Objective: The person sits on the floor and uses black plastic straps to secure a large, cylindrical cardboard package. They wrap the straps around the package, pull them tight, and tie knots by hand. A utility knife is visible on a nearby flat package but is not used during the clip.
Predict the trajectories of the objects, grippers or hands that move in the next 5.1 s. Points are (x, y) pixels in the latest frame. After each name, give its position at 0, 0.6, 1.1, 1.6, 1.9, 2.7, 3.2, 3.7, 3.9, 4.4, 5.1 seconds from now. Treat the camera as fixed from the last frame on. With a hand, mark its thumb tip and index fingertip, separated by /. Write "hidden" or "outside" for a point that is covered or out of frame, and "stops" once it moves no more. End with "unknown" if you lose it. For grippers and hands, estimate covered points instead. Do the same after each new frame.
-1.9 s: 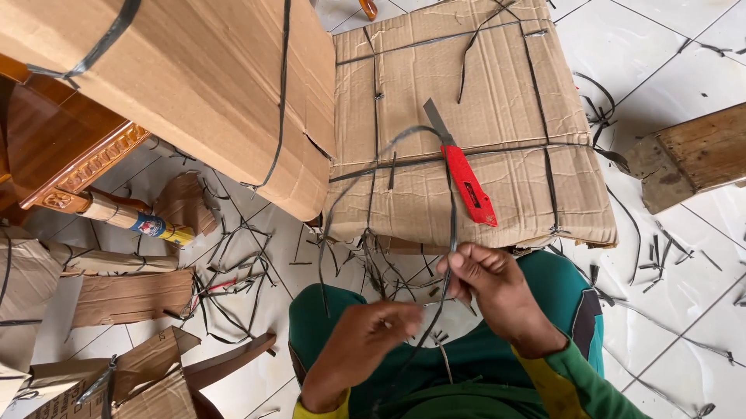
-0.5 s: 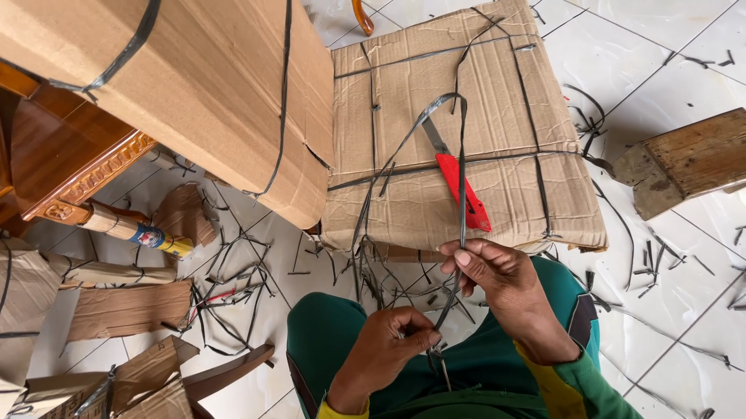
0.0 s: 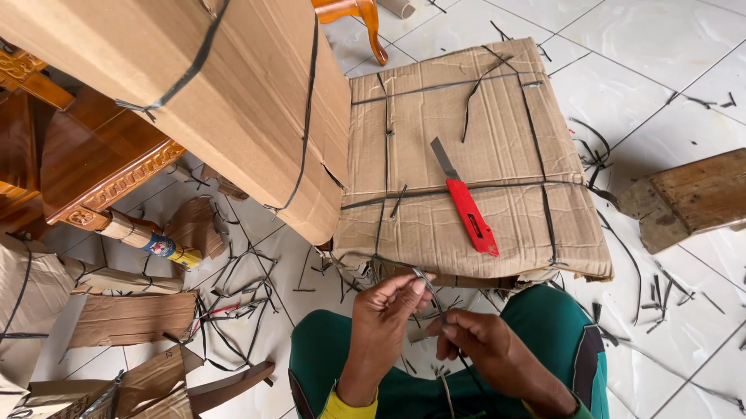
black plastic strap: (434, 299) (405, 267) (411, 272) (408, 279) (411, 277) (421, 344) (425, 341) (310, 358) (315, 359) (340, 342) (347, 351)
left hand: (421, 286)/(430, 277) (412, 284)/(425, 271) (428, 302)/(433, 302) (426, 305)/(429, 309) (431, 312)/(430, 311) (277, 304)/(270, 324) (227, 329)/(229, 338) (241, 313)/(240, 305) (236, 302)/(242, 302) (247, 301)/(252, 300) (259, 307)/(264, 308)
right hand: (447, 326)/(430, 338) (444, 334)/(429, 334) (438, 309)/(432, 305) (440, 308)/(440, 306) (441, 309)/(439, 303) (570, 317)/(563, 320) (626, 307)/(619, 319) (602, 313)/(593, 314) (577, 310)/(587, 300) (429, 392)/(423, 370) (395, 356)/(404, 376)

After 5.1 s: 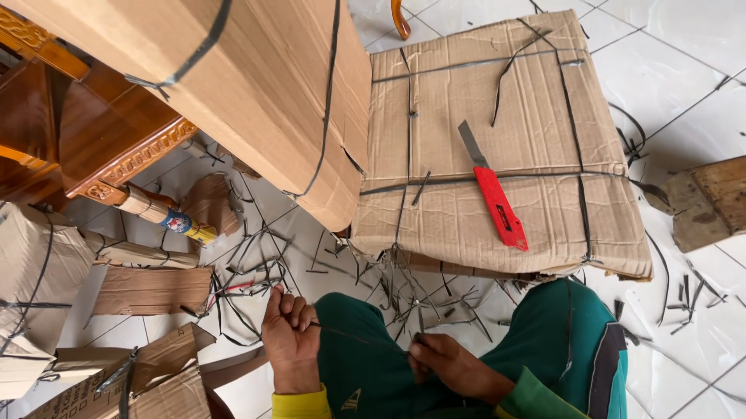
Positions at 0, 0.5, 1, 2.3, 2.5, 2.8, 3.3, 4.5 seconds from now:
black plastic strap: (361, 338) (371, 308) (356, 246) (359, 250) (411, 288) (427, 334) (450, 311) (485, 305)
left hand: (274, 289)/(279, 291) (259, 291)/(264, 289) (340, 232)/(318, 223) (354, 211)/(314, 184) (358, 233)/(290, 196) (346, 265)/(316, 259) (425, 323)/(430, 335) (486, 319)/(481, 333)
right hand: (410, 345)/(418, 366) (454, 356)/(455, 369) (380, 256)/(375, 229) (389, 268)/(369, 245) (439, 295)/(428, 294) (457, 344)/(461, 335) (487, 310)/(482, 330) (491, 279)/(499, 303)

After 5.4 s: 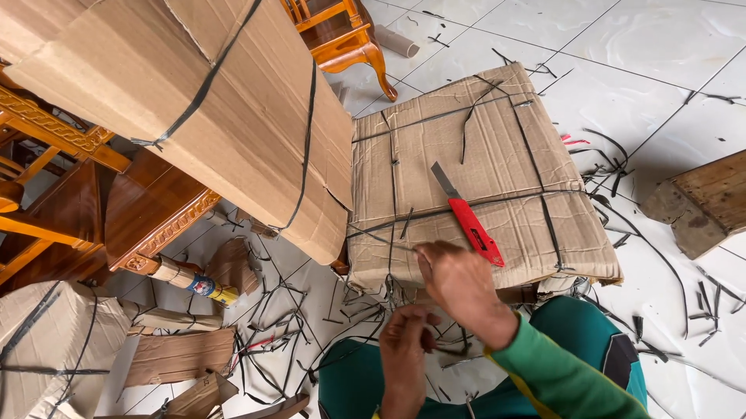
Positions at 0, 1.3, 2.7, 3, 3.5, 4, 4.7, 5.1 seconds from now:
black plastic strap: (390, 242) (348, 230) (350, 222) (316, 169) (221, 43) outside hidden hidden
left hand: (424, 313)/(429, 313) (303, 248)/(318, 246) (228, 232)/(224, 227) (70, 206)/(52, 204) outside unknown
right hand: (424, 252)/(421, 256) (359, 230)/(355, 233) (371, 211)/(379, 224) (398, 168)/(386, 180) (450, 139)/(420, 161) (467, 55)/(439, 99) outside outside

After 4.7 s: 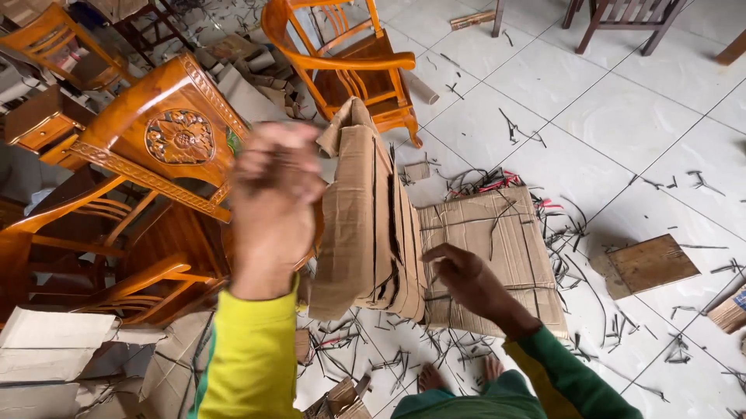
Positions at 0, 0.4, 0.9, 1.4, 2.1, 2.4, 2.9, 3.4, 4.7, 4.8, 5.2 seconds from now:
black plastic strap: (385, 233) (403, 209) (401, 193) (398, 211) (370, 213) (364, 222) (359, 236) (401, 238) (405, 259) stops
left hand: (305, 154)/(292, 143) (419, 162)/(430, 166) (371, 267)/(352, 251) (357, 260)/(352, 247) (390, 257)/(387, 257) (376, 251)/(379, 265) (373, 243)/(381, 259) (397, 241)/(391, 252) (395, 234)/(397, 235) stops
right hand: (440, 265)/(425, 264) (374, 254)/(368, 236) (389, 212)/(388, 236) (383, 235)/(388, 260) (372, 226)/(369, 246) (374, 222)/(359, 219) (397, 279)/(394, 278) (436, 249)/(435, 257) (418, 275)/(417, 279) stops

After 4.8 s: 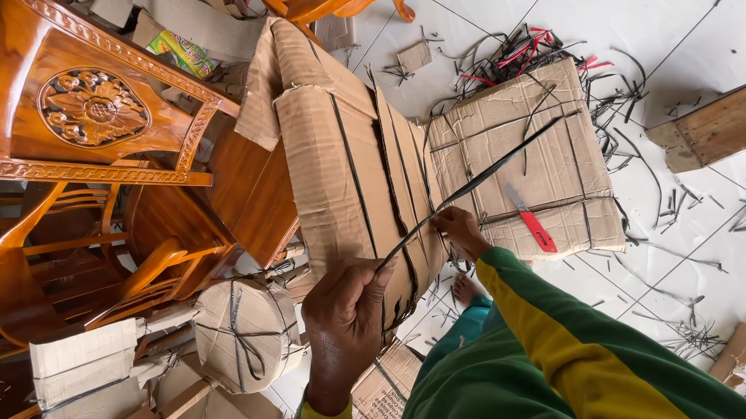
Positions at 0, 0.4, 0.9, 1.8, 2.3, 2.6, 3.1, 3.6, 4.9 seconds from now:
black plastic strap: (414, 230) (415, 230) (416, 236) (401, 225) (398, 211) stops
left hand: (387, 271)/(389, 269) (389, 271)/(392, 268) (387, 271)/(388, 276) (378, 272)/(376, 286) (381, 268)/(382, 293) stops
right hand: (432, 219)/(435, 221) (432, 221)/(432, 221) (448, 222)/(444, 227) (427, 239)/(428, 253) (433, 238)/(424, 233) (421, 239)/(423, 243) (424, 239)/(435, 221) (426, 232)/(422, 231) (481, 215)/(471, 225)

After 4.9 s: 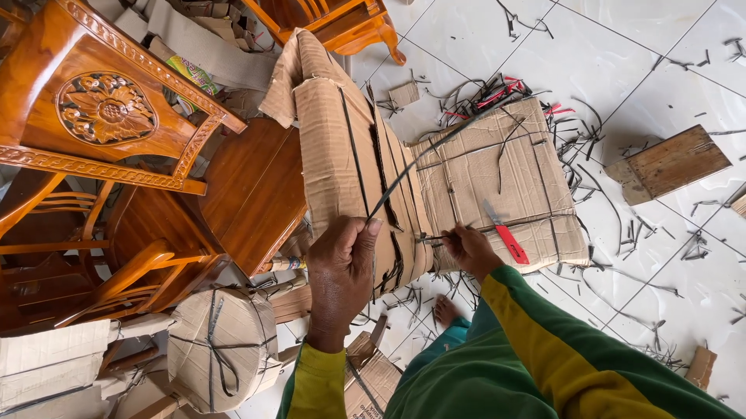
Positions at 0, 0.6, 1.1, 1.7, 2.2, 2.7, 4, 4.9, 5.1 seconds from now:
black plastic strap: (382, 201) (379, 195) (341, 188) (369, 177) (377, 173) (357, 173) (357, 172) (344, 169) (339, 171)
left hand: (374, 220)/(375, 239) (370, 218)/(371, 243) (349, 200)/(368, 201) (364, 196)/(366, 210) (372, 192)/(370, 205) (362, 186)/(372, 197) (362, 185)/(373, 194) (346, 186)/(363, 195) (345, 186)/(363, 193)
right hand: (460, 221)/(451, 230) (390, 235)/(402, 245) (387, 234)/(384, 235) (371, 213)/(373, 221) (389, 224)/(380, 243) (361, 228)/(368, 223) (384, 221)/(379, 202) (471, 235)/(467, 251) (456, 220)/(450, 237)

